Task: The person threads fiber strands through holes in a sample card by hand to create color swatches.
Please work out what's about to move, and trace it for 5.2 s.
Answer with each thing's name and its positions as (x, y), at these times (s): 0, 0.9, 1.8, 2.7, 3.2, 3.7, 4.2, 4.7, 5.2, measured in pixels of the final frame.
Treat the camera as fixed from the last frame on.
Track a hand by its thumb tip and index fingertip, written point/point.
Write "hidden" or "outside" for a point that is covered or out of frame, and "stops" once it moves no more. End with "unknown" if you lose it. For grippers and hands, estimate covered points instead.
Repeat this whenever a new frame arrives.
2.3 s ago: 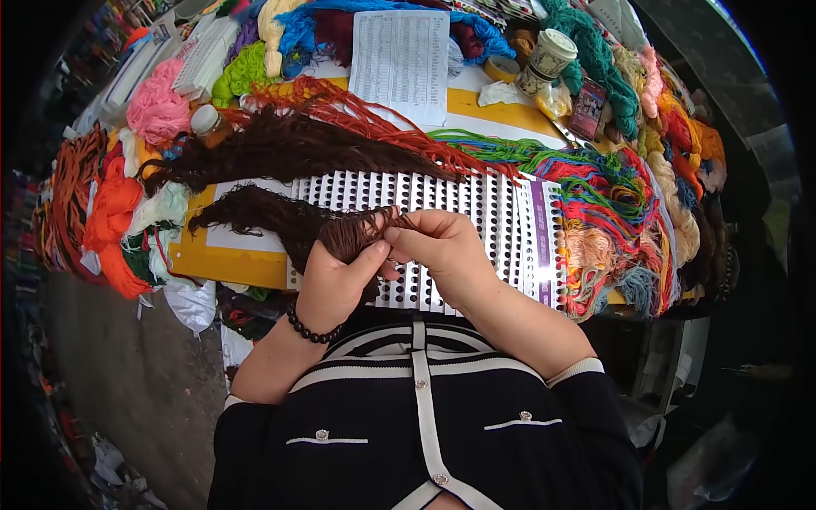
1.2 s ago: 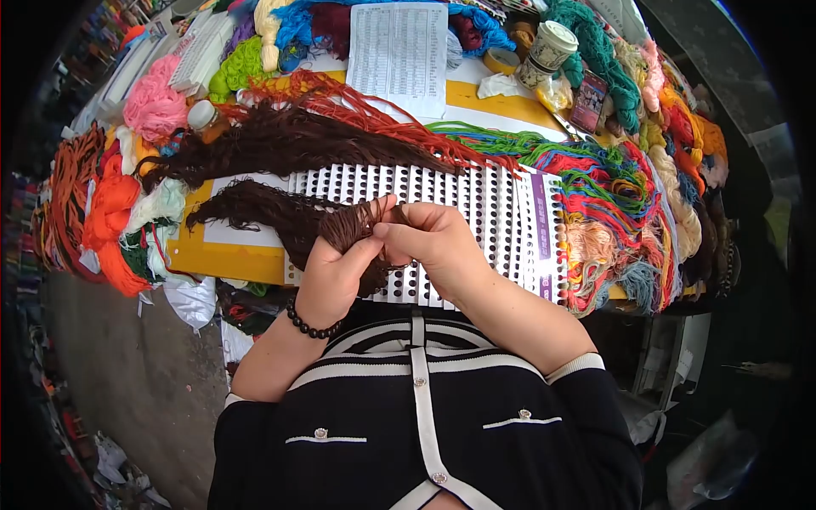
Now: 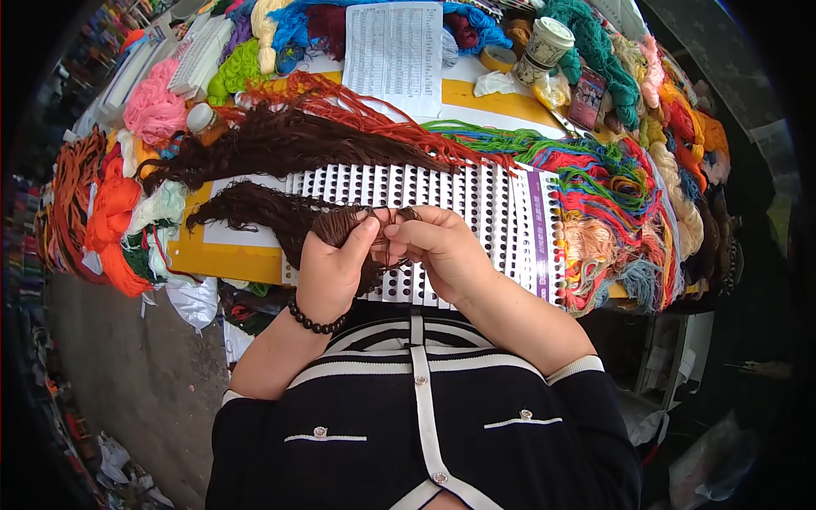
dark brown thread bundle: (339, 227) (259, 211) (324, 179) (340, 188) (350, 183) (351, 183) (347, 190) (336, 155) (379, 184)
small bunch of brown strands: hidden (519, 155) (604, 215) (495, 187) (502, 182) (498, 181) (506, 178) (418, 147) hidden
left hand: (372, 222)/(392, 215) (210, 184)/(227, 164) (429, 155)/(440, 159) (461, 176)/(460, 161) (478, 161)/(478, 148) (475, 159)/(472, 138) (486, 172)/(495, 158) (307, 76)/(317, 65) (411, 206)/(429, 181)
right hand: (394, 231)/(394, 231) (601, 159)/(585, 151) (503, 183)/(502, 187) (488, 164)/(486, 176) (499, 169)/(493, 167) (495, 172)/(490, 170) (506, 162)/(505, 161) (488, 177)/(483, 176) (452, 197)/(446, 195)

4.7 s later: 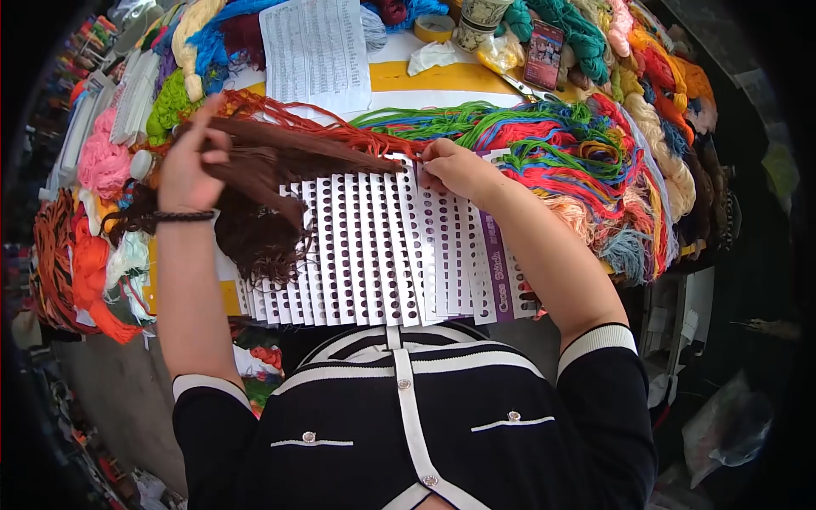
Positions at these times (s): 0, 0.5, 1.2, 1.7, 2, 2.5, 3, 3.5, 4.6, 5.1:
dark brown thread bundle: (252, 185) (275, 223) (282, 253) (261, 247) (280, 258) (275, 263) (263, 260) (284, 259) (289, 258) (272, 252)
left hand: (203, 115)/(214, 98) (310, 242)/(332, 203) (320, 276)/(336, 228) (278, 263)/(293, 222) (326, 281)/(336, 231) (316, 280)/(331, 238) (279, 251)/(308, 232) (320, 283)/(335, 231) (320, 279)/(336, 231) (299, 267)/(317, 235)
right hand: (427, 168)/(422, 166) (353, 221)/(350, 219) (339, 257)/(328, 262) (378, 208)/(365, 223) (321, 267)/(317, 270) (331, 271)/(317, 263) (346, 240)/(342, 241) (328, 269)/(323, 275) (329, 270)/(326, 271) (379, 221)/(375, 214)

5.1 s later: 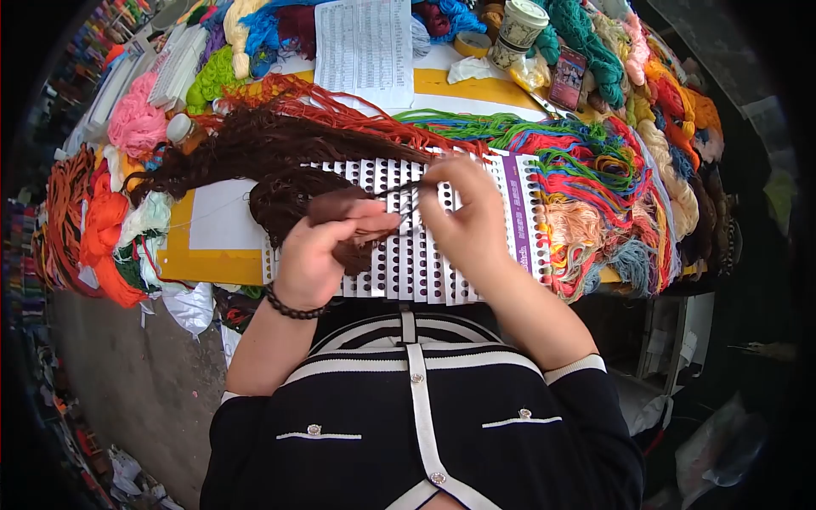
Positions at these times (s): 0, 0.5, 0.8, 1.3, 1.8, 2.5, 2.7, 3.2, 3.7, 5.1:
dark brown thread bundle: (326, 208) (259, 215) (237, 215) (296, 189) (293, 192) (301, 184) (302, 184) (300, 184) (302, 185) (347, 209)
small bunch of brown strands: (408, 189) (570, 199) (624, 231) (583, 209) (471, 176) (473, 169) (474, 169) (473, 170) (473, 165) hidden
left hand: (349, 226)/(371, 199) (165, 199)/(167, 182) (166, 167)/(172, 155) (457, 152)/(456, 148) (455, 165)/(454, 154) (457, 148)/(456, 132) (461, 145)/(463, 129) (456, 149)/(460, 132) (448, 140)/(456, 142) (391, 245)/(403, 198)
right hand: (432, 191)/(430, 184) (675, 176)/(670, 174) (712, 171)/(706, 167) (473, 163)/(473, 174) (469, 158)/(473, 167) (481, 165)/(476, 163) (483, 167)/(476, 164) (483, 169)/(478, 165) (484, 159)/(479, 159) (388, 226)/(378, 234)

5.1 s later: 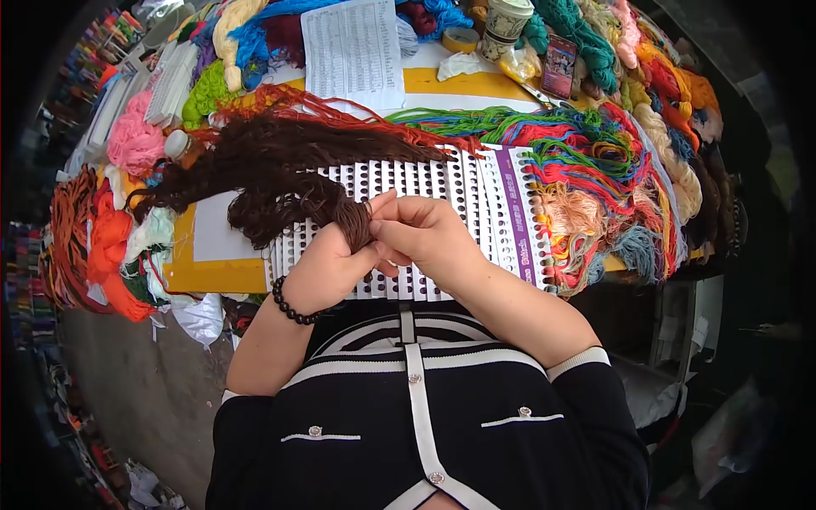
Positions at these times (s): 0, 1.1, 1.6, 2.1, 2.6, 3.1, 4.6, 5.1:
dark brown thread bundle: (339, 213) (327, 217) (303, 212) (334, 221) (328, 218) (315, 219) (338, 223) (248, 240)
left hand: (385, 245)/(394, 198) (368, 233)/(386, 202) (326, 209)/(350, 194) (379, 249)/(390, 206) (367, 240)/(384, 211) (345, 214)/(371, 218) (367, 250)/(386, 210) (220, 230)/(222, 179)
right hand: (379, 227)/(370, 235) (382, 228)/(374, 226) (437, 178)/(431, 183) (375, 243)/(376, 252) (383, 231)/(380, 239) (381, 229)/(378, 230) (376, 242)/(368, 242) (551, 158)/(534, 145)

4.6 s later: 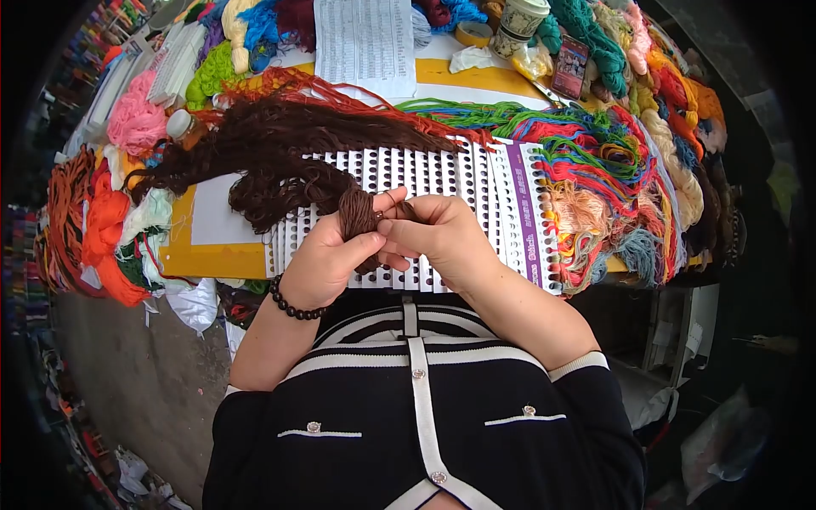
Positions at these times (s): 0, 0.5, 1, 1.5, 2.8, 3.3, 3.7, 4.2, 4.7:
dark brown thread bundle: (349, 208) (254, 222) (247, 218) (352, 189) (339, 170) (341, 166) (351, 161) (354, 145) (262, 200)
small bunch of brown strands: hidden (480, 178) (588, 216) (525, 185) (516, 198) (513, 194) (518, 180) (434, 134) hidden
left hand: (379, 237)/(399, 198) (224, 210)/(229, 157) (127, 224)/(126, 210) (454, 195)/(472, 220) (479, 149)/(475, 140) (457, 148)/(454, 135) (487, 143)/(491, 124) (339, 76)/(354, 78) (192, 181)/(197, 163)
right hand: (389, 229)/(381, 229) (571, 155)/(556, 140) (692, 206)/(691, 212) (479, 244)/(471, 223) (492, 147)/(492, 162) (496, 149)/(492, 152) (510, 143)/(504, 140) (497, 157)/(494, 152) (525, 93)/(539, 91)

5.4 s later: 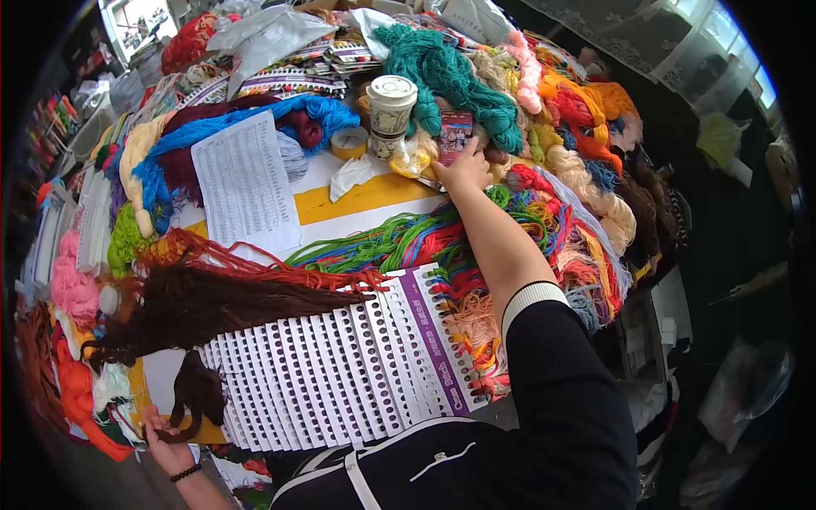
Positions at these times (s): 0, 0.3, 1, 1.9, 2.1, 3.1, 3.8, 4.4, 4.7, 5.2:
dark brown thread bundle: (195, 393) (195, 392) (195, 398) (138, 459) (158, 419) (220, 441) (214, 439) (205, 437) (217, 432) (230, 429)
smartphone: (455, 136) (465, 135) (508, 129) (486, 160) stops
left hand: (143, 421)/(144, 409) (147, 417)/(149, 406) (146, 434)/(147, 424) (76, 406)/(76, 386) (156, 402)/(161, 374) (247, 445)/(243, 405) (238, 442)/(242, 417) (221, 441)/(229, 419) (235, 436)/(237, 403) (259, 437)/(253, 402)
right hand: (435, 166)/(478, 138) (455, 166)/(493, 134) (485, 153)/(531, 140) (272, 347)/(262, 321) (217, 419)/(217, 412) (241, 448)/(240, 449) (254, 432)/(246, 431) (257, 399)/(251, 408) (251, 416)/(247, 420) (247, 428)/(246, 431)

